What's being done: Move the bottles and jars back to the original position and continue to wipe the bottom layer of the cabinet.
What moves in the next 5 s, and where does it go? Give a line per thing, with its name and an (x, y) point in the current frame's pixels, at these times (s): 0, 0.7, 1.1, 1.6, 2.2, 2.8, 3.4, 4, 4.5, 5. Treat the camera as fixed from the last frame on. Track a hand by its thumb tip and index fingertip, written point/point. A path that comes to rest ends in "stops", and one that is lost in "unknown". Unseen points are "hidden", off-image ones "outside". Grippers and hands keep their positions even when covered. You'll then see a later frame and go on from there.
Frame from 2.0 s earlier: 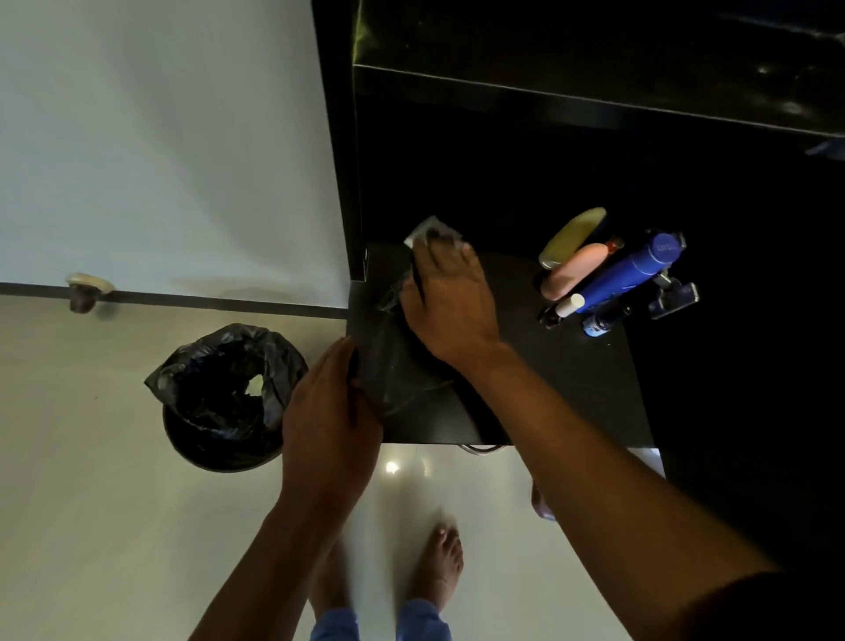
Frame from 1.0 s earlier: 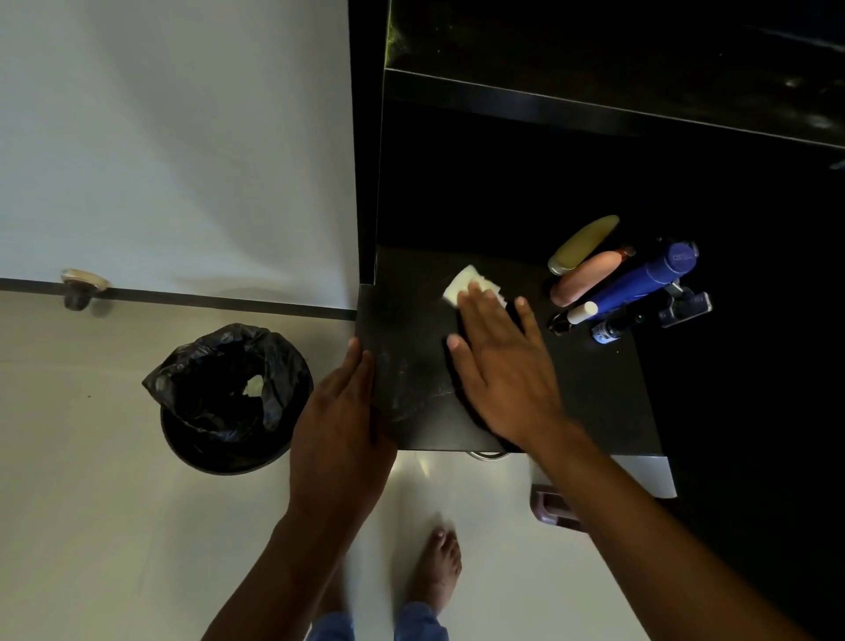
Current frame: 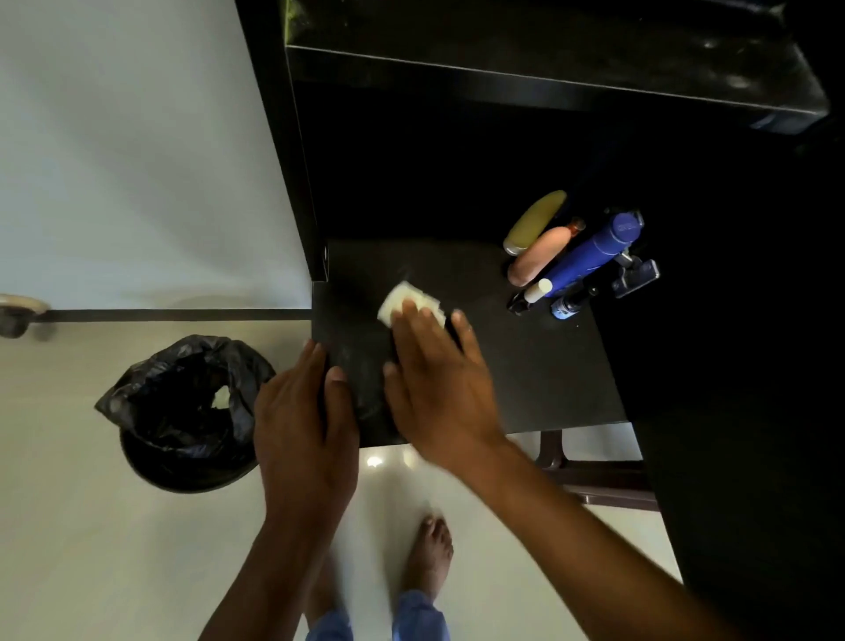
white folded wet wipe: (411, 307) (484, 361) (365, 387) (334, 298) (517, 370) (399, 335) (374, 400) (359, 267) (483, 382) (574, 355)
left hand: (329, 369)/(348, 364) (324, 384)/(330, 338) (261, 374)/(286, 337) (244, 394)/(273, 352) (339, 424)/(331, 359) (319, 395)/(321, 354) (303, 395)/(305, 354) (291, 384)/(297, 361) (358, 403)/(347, 354) (391, 410)/(375, 358)
right hand: (393, 361)/(403, 313) (464, 420)/(479, 371) (346, 471)/(356, 401) (334, 350)/(333, 305) (503, 429)/(511, 380) (394, 396)/(397, 341) (376, 478)/(370, 409) (352, 327)/(356, 279) (471, 454)/(480, 392) (534, 397)/(562, 355)

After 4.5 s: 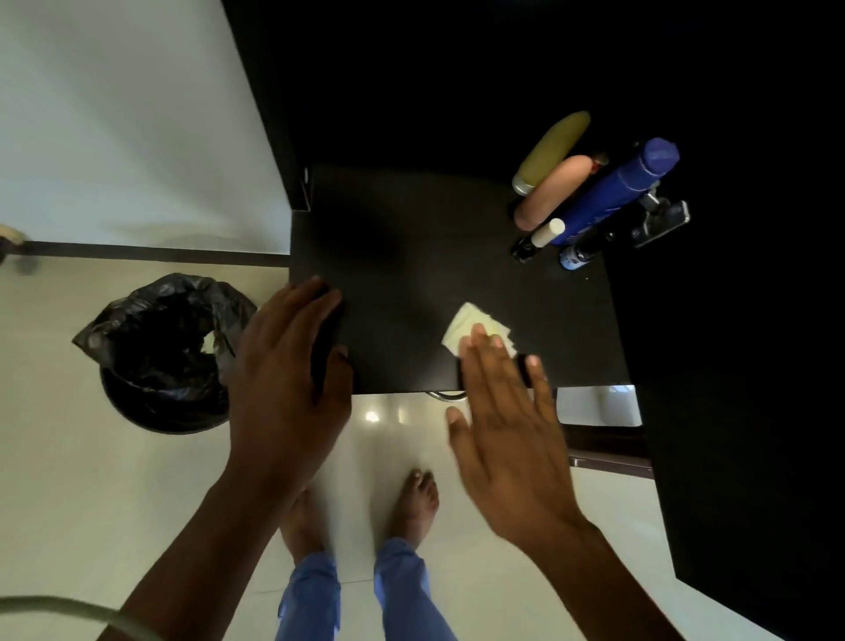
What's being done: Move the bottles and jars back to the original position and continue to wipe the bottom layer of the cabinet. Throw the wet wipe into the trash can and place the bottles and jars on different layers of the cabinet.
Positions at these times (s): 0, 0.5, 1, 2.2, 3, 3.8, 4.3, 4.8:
white folded wet wipe: (475, 332) (578, 308) (489, 257) (308, 348) (344, 263) (105, 326) hidden hidden
left hand: (334, 345)/(325, 291) (371, 356)/(358, 300) (367, 350)/(356, 299) (196, 298)/(261, 280) (271, 361)/(258, 308) outside (42, 348)/(42, 304) (399, 331)/(400, 282)
right hand: (456, 407)/(471, 343) (530, 352)/(565, 310) (440, 308)/(478, 256) (320, 396)/(297, 360) (369, 289)/(351, 269) (124, 329)/(116, 329) (95, 312)/(74, 289) (463, 346)/(449, 311)

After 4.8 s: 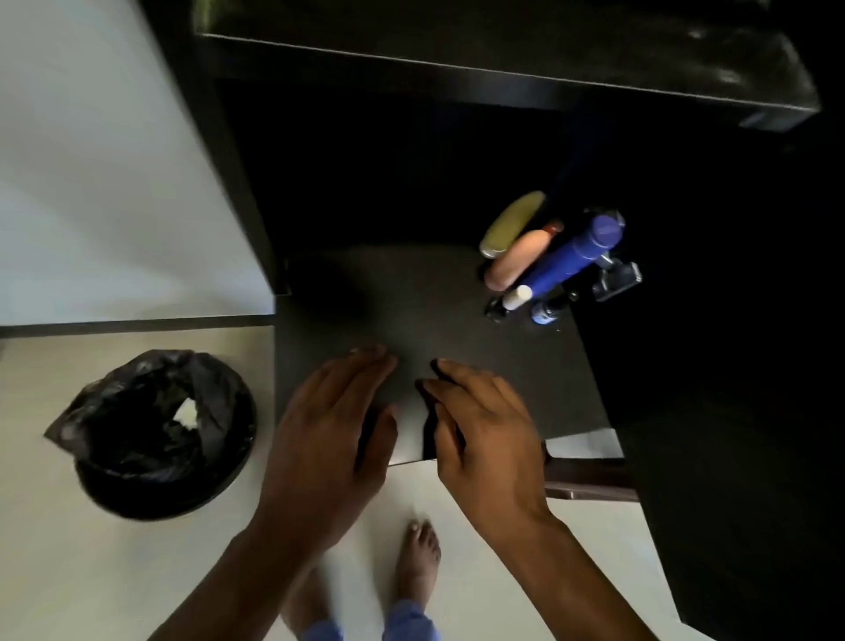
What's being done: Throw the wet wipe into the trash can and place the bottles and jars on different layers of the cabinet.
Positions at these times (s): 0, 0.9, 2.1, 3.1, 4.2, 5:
left hand: (387, 409)/(384, 359) (533, 317)/(495, 300) unknown
right hand: (449, 414)/(432, 381) (541, 309)/(571, 289) unknown

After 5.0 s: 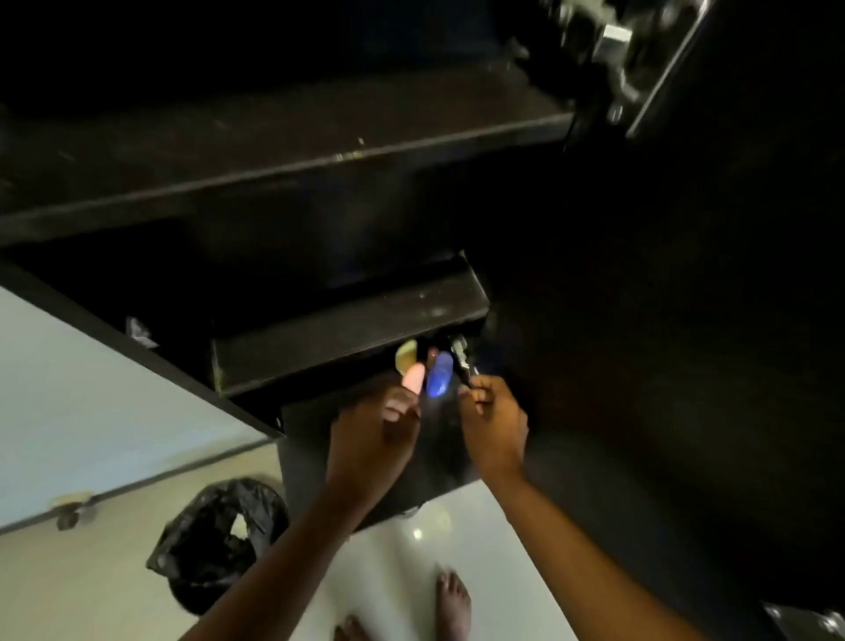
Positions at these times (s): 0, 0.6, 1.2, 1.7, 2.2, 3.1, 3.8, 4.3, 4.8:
blue Nivea lotion bottle: (440, 374) (440, 372) (440, 376) (401, 356) (340, 264) stops
yellow squeeze bottle: (405, 355) (405, 355) (405, 355) (405, 355) (405, 355) (405, 355) (411, 353) (409, 378) (385, 341)
pink squeeze bottle: (413, 379) (413, 379) (413, 379) (413, 379) (413, 379) (413, 379) (422, 377) (458, 373) (493, 291)
left hand: (416, 406)/(416, 406) (413, 394)/(400, 376) (403, 401)/(389, 376) (392, 392)/(376, 362) (331, 289)/(314, 261) (374, 408)/(381, 393) (417, 367)/(413, 353) (411, 388)/(402, 373) (381, 365)/(376, 315)
right hand: (468, 388)/(467, 384) (420, 390)/(442, 370) (420, 397)/(441, 378) (390, 364)/(419, 343) (332, 298)/(354, 280) (428, 396)/(425, 386) (407, 385)/(425, 364) (435, 391)/(476, 333) (439, 329)/(522, 242)

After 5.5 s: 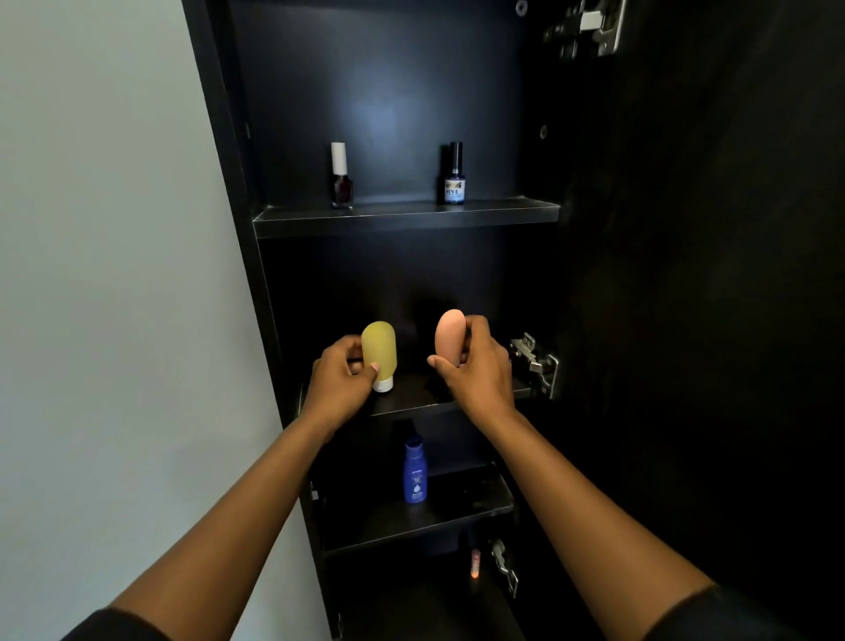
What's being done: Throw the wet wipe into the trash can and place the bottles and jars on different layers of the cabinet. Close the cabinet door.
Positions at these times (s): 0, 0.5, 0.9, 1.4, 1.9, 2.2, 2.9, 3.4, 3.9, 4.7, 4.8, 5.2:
small orange lip balm tube: (475, 564) (475, 564) (475, 564) (475, 564) (475, 563) (446, 565) (399, 579) stops
black mirrored cabinet door: (706, 317) (706, 317) (706, 317) (706, 317) (706, 317) (706, 317) (706, 317) (706, 317) (706, 317) (716, 375) (713, 371) (695, 390)
left hand: (376, 364)/(371, 341) (375, 368)/(364, 340) (394, 443)/(396, 421) (467, 627)/(453, 583) outside/(407, 583) outside/(398, 588) outside/(381, 612) outside/(416, 592) outside/(532, 575) outside outside outside
right hand: (427, 359)/(460, 330) (425, 374)/(460, 334) (495, 455)/(499, 440) (479, 600)/(481, 577) (473, 573)/(472, 561) (443, 573)/(444, 565) (396, 589)/(401, 586) (449, 570)/(464, 548) (564, 576)/(581, 534) outside outside outside

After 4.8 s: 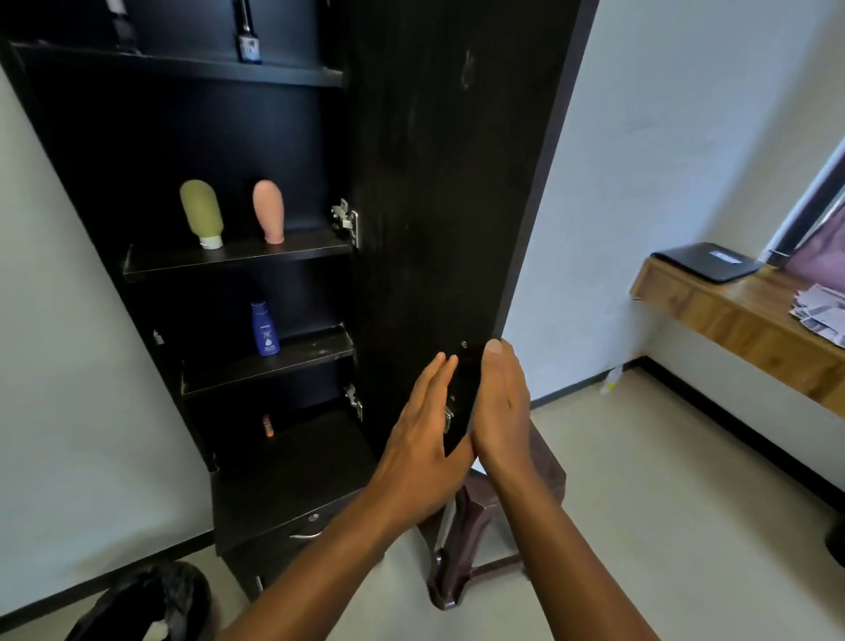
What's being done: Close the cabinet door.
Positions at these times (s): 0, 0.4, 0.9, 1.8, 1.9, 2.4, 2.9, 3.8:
black mirrored cabinet door: (452, 211) (430, 219) (330, 249) (352, 183) (353, 174) (327, 176) (321, 176) (303, 176)
left hand: (483, 428)/(454, 352) (451, 431)/(433, 361) (318, 414)/(293, 374) (57, 208)/(40, 176) (37, 189)/(50, 167) (17, 183)/(45, 169) (19, 199)/(58, 190) outside/(2, 185)
right hand: (491, 345)/(477, 348) (468, 350)/(451, 351) (332, 372)/(325, 368) (141, 316)/(141, 318) (135, 313)/(136, 312) (128, 290)/(133, 293) (124, 286)/(132, 273) (87, 252)/(110, 261)

